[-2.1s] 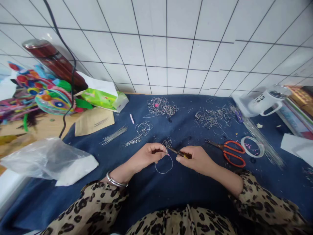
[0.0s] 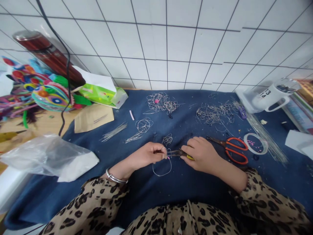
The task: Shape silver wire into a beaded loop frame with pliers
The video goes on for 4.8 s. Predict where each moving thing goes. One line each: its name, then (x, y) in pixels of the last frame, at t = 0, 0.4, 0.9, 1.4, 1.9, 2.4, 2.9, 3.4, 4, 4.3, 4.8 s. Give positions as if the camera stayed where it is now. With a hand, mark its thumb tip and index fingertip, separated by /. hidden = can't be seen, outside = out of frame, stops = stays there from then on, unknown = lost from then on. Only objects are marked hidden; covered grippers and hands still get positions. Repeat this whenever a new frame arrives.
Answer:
yellow-handled pliers: (181, 153) (181, 156) (180, 156) (180, 156) (180, 154) (179, 154) (180, 153) (182, 153) (183, 153) (188, 145) (180, 147)
silver wire loop with pink beads: (162, 166) (162, 166) (163, 164) (165, 163) (165, 161) (165, 161) (165, 161) (165, 161) (168, 161) (167, 155) (167, 154)
left hand: (165, 156)/(167, 160) (166, 156)/(167, 159) (166, 155)/(168, 157) (165, 154)/(167, 155) (165, 152)/(167, 153) (165, 153)/(167, 154) (165, 152)/(167, 154) (166, 152)/(167, 153) (169, 151)/(169, 153) (166, 147)/(166, 148) (164, 145)/(164, 148)
right hand: (185, 156)/(185, 151) (184, 158)/(185, 154) (186, 156)/(185, 153) (186, 156)/(184, 153) (186, 155)/(185, 153) (187, 154)/(186, 153) (187, 154)/(186, 153) (183, 158)/(184, 155) (187, 156)/(186, 150) (191, 150)/(192, 144) (183, 149)/(184, 144)

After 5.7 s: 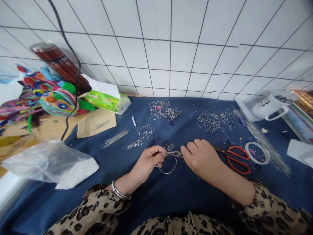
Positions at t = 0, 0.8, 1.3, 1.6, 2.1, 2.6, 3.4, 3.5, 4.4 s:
yellow-handled pliers: (180, 154) (179, 157) (179, 158) (179, 158) stops
silver wire loop with pink beads: (168, 164) (165, 167) (163, 168) (163, 169) (164, 169) (163, 168) (163, 168) stops
left hand: (166, 154)/(166, 156) (165, 158)/(166, 160) (165, 160)/(167, 162) (166, 160)/(167, 162) (166, 160)/(167, 164) (166, 158)/(167, 161) (165, 159)/(167, 161) (165, 160)/(167, 162) (164, 162)/(165, 164)
right hand: (188, 153)/(184, 150) (186, 155)/(186, 156) (185, 157)/(187, 158) (184, 157)/(186, 158) (184, 159)/(186, 159) (183, 161)/(186, 160) (182, 165)/(184, 162) (182, 164)/(184, 162) (183, 161)/(185, 160)

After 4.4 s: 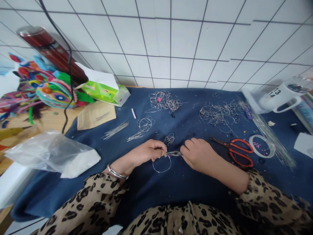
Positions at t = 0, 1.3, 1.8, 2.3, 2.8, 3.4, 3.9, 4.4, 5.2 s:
yellow-handled pliers: (180, 153) (181, 154) (181, 155) (181, 155) (179, 156) (181, 154) (178, 155) (173, 161) (175, 159)
right hand: (184, 153)/(187, 152) (182, 158)/(186, 157) (182, 160)/(186, 158) (184, 156)/(187, 155) (184, 155)/(187, 156) (182, 158)/(186, 157) (177, 158)/(176, 154) (175, 162)/(175, 161) (176, 161)/(175, 160)

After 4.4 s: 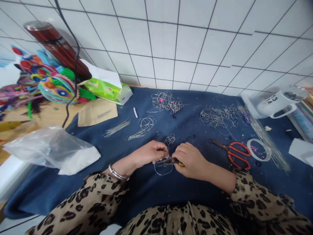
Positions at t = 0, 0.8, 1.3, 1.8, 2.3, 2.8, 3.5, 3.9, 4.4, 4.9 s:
yellow-handled pliers: (174, 161) (176, 159) (179, 156) (178, 157) (180, 153) (181, 152) (181, 151) (185, 149) (187, 153) (183, 152)
silver wire loop with pink beads: (163, 166) (164, 166) (166, 162) (167, 164) (168, 164) (170, 165) (172, 167) (171, 161) stops
left hand: (165, 156)/(166, 159) (166, 156)/(167, 159) (168, 153)/(168, 154) (170, 154)/(169, 156) (171, 154)/(170, 156) (172, 155)/(174, 152) (174, 154)/(173, 155) (172, 149)/(172, 151) (170, 146)/(170, 147) (171, 146)/(169, 149)
right hand: (176, 162)/(175, 161) (177, 161)/(176, 160) (178, 161)/(174, 155) (177, 160)/(175, 157) (178, 156)/(177, 155) (179, 156)/(179, 156) (178, 155)/(179, 155) (183, 152)/(180, 151) (189, 156)/(188, 154) (183, 156)/(183, 154)

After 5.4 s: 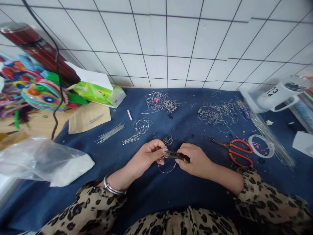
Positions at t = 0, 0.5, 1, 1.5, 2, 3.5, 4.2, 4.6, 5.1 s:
yellow-handled pliers: (179, 156) (181, 155) (178, 165) (179, 167) (179, 167) (181, 171) (181, 169) stops
silver wire loop with pink beads: (167, 164) (165, 163) (165, 158) (163, 155) (163, 156) (163, 156) (165, 154) (166, 154) (167, 156)
left hand: (168, 150)/(165, 152) (166, 148)/(164, 151) (163, 144)/(163, 148) (165, 146)/(164, 149) (165, 147)/(163, 150) (165, 153)/(166, 153) (165, 148)/(168, 147) stops
right hand: (179, 159)/(178, 159) (185, 156)/(185, 156) (177, 172)/(181, 178) (173, 169)/(176, 177) (173, 169)/(175, 177) (178, 169)/(180, 183) (178, 167)/(180, 180) stops

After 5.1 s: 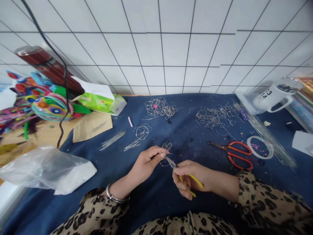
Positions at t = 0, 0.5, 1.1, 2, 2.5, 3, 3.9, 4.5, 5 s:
yellow-handled pliers: (180, 172) (175, 150) (175, 147) (180, 146) (180, 145) (183, 159) (181, 161) (179, 159) (179, 156)
silver wire loop with pink beads: (166, 160) (167, 175) (168, 171) (163, 164) (163, 164) (159, 159) (159, 160) (160, 162) (161, 164)
left hand: (164, 154)/(169, 153) (168, 161)/(169, 167) (167, 161)/(171, 161) (168, 159)/(167, 160) (167, 159)/(171, 160) (162, 153)/(165, 153) (162, 153)/(165, 153) (163, 154)/(167, 155) (164, 156)/(168, 160)
right hand: (176, 170)/(177, 182) (172, 159)/(170, 154) (170, 153)/(172, 154) (173, 152)/(176, 155) (173, 150)/(175, 153) (182, 162)/(183, 162) (180, 165)/(183, 165) (180, 163)/(181, 161) (181, 159)/(181, 156)

